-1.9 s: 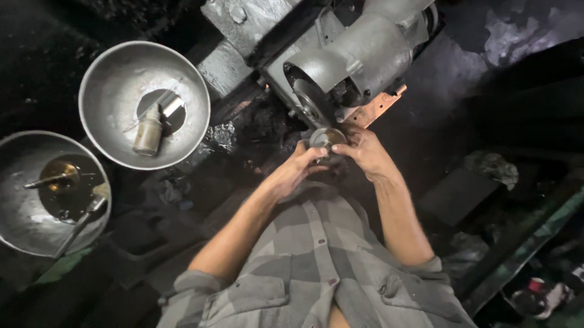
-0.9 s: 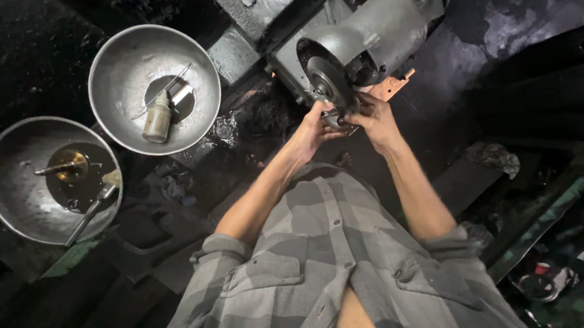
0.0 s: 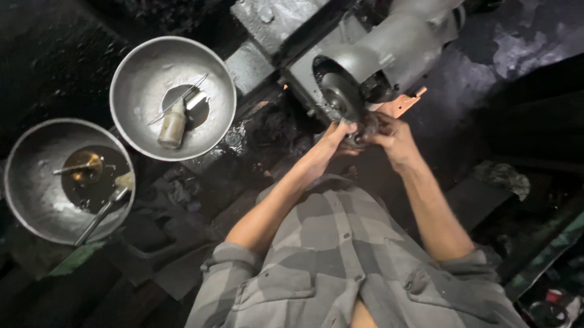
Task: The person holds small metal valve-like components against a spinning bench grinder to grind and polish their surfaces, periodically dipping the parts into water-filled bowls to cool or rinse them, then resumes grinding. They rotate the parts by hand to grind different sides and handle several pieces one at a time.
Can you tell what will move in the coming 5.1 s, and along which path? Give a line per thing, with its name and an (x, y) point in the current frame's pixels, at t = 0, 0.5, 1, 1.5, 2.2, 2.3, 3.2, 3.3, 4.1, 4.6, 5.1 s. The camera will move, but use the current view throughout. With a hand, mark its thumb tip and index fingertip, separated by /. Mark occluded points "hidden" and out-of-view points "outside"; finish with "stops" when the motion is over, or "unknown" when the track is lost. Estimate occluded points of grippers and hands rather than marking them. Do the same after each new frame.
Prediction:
round metal valve part with stem: (357, 135) (357, 136) (347, 144) (343, 132) (339, 134) (343, 136) (338, 138) (344, 144) (349, 137) (337, 133) (354, 132)
left hand: (348, 127)/(352, 124) (346, 126)/(352, 129) (339, 141)/(350, 139) (326, 115)/(351, 123) (327, 126)/(346, 134) (331, 129)/(347, 142) (330, 134)/(338, 137) (337, 138)/(344, 136) (335, 125)/(351, 128) (328, 124)/(342, 128) (334, 121)/(359, 127)
right hand: (365, 139)/(364, 118) (365, 141)/(363, 118) (356, 146)/(354, 125) (352, 132)/(356, 110) (347, 138)/(346, 120) (353, 139)/(354, 120) (347, 142)/(344, 130) (354, 145)/(351, 129) (360, 138)/(359, 118) (347, 133)/(345, 118) (365, 133)/(367, 115)

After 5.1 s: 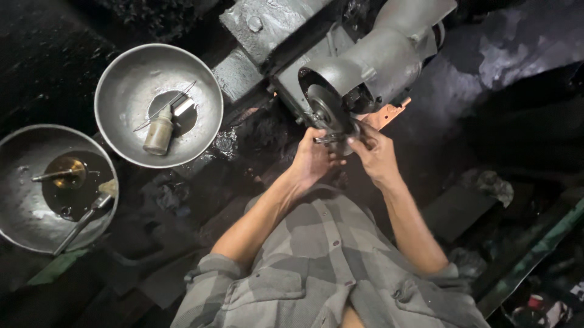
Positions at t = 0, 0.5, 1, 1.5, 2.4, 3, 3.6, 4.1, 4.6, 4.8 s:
round metal valve part with stem: (339, 140) (343, 149) (329, 145) (342, 141) (323, 139) (326, 133) (345, 141) (323, 151) (321, 136) (328, 144)
left hand: (321, 129)/(345, 135) (331, 144)/(346, 147) (318, 146)/(330, 140) (332, 133)/(350, 139) (311, 134)/(329, 134) (311, 122)/(334, 128) (329, 132)/(347, 140) (317, 149)/(328, 146) (307, 121)/(328, 125) (314, 134)/(333, 139)
right hand: (350, 142)/(352, 124) (351, 150)/(351, 135) (337, 145)/(334, 136) (352, 138)/(350, 127) (336, 137)/(335, 127) (336, 136)/(339, 114) (346, 154)/(349, 131) (332, 160)/(329, 143) (329, 139)/(330, 120) (334, 154)/(332, 139)

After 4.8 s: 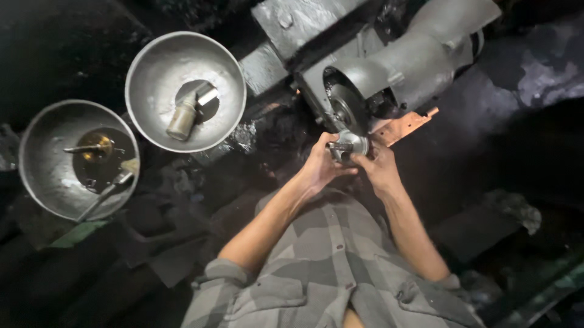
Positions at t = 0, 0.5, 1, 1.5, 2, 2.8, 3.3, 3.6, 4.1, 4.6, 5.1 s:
round metal valve part with stem: (348, 147) (344, 140) (364, 148) (343, 140) (351, 145) (365, 148) (378, 171) (350, 146) (370, 142) (372, 158) (347, 137)
left hand: (335, 135)/(354, 143) (330, 125)/(356, 134) (343, 134)/(372, 146) (324, 129)/(355, 136) (321, 134)/(352, 133) (338, 139)/(369, 148) (355, 170)/(372, 151) (313, 136)/(351, 138) (337, 133)/(379, 140) (339, 151)/(372, 147) (318, 132)/(348, 129)
right hand: (353, 158)/(352, 142) (355, 143)/(356, 126) (363, 160)/(371, 138) (350, 147)/(354, 130) (350, 150)/(361, 132) (364, 154)/(375, 135) (367, 178)/(382, 151) (345, 154)/(347, 153) (366, 150)/(376, 135) (365, 166)/(369, 145) (349, 147)/(345, 142)

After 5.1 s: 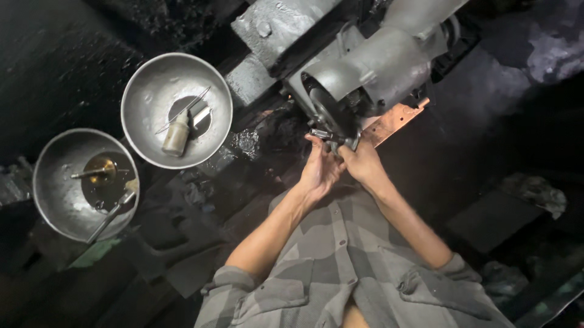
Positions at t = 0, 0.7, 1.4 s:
round metal valve part with stem: (340, 139) (362, 159) (360, 140)
left hand: (310, 137)/(341, 131) (331, 154)/(362, 149) (328, 135)/(358, 137)
right hand: (343, 148)/(340, 144) (354, 167)/(364, 145) (361, 146)/(365, 131)

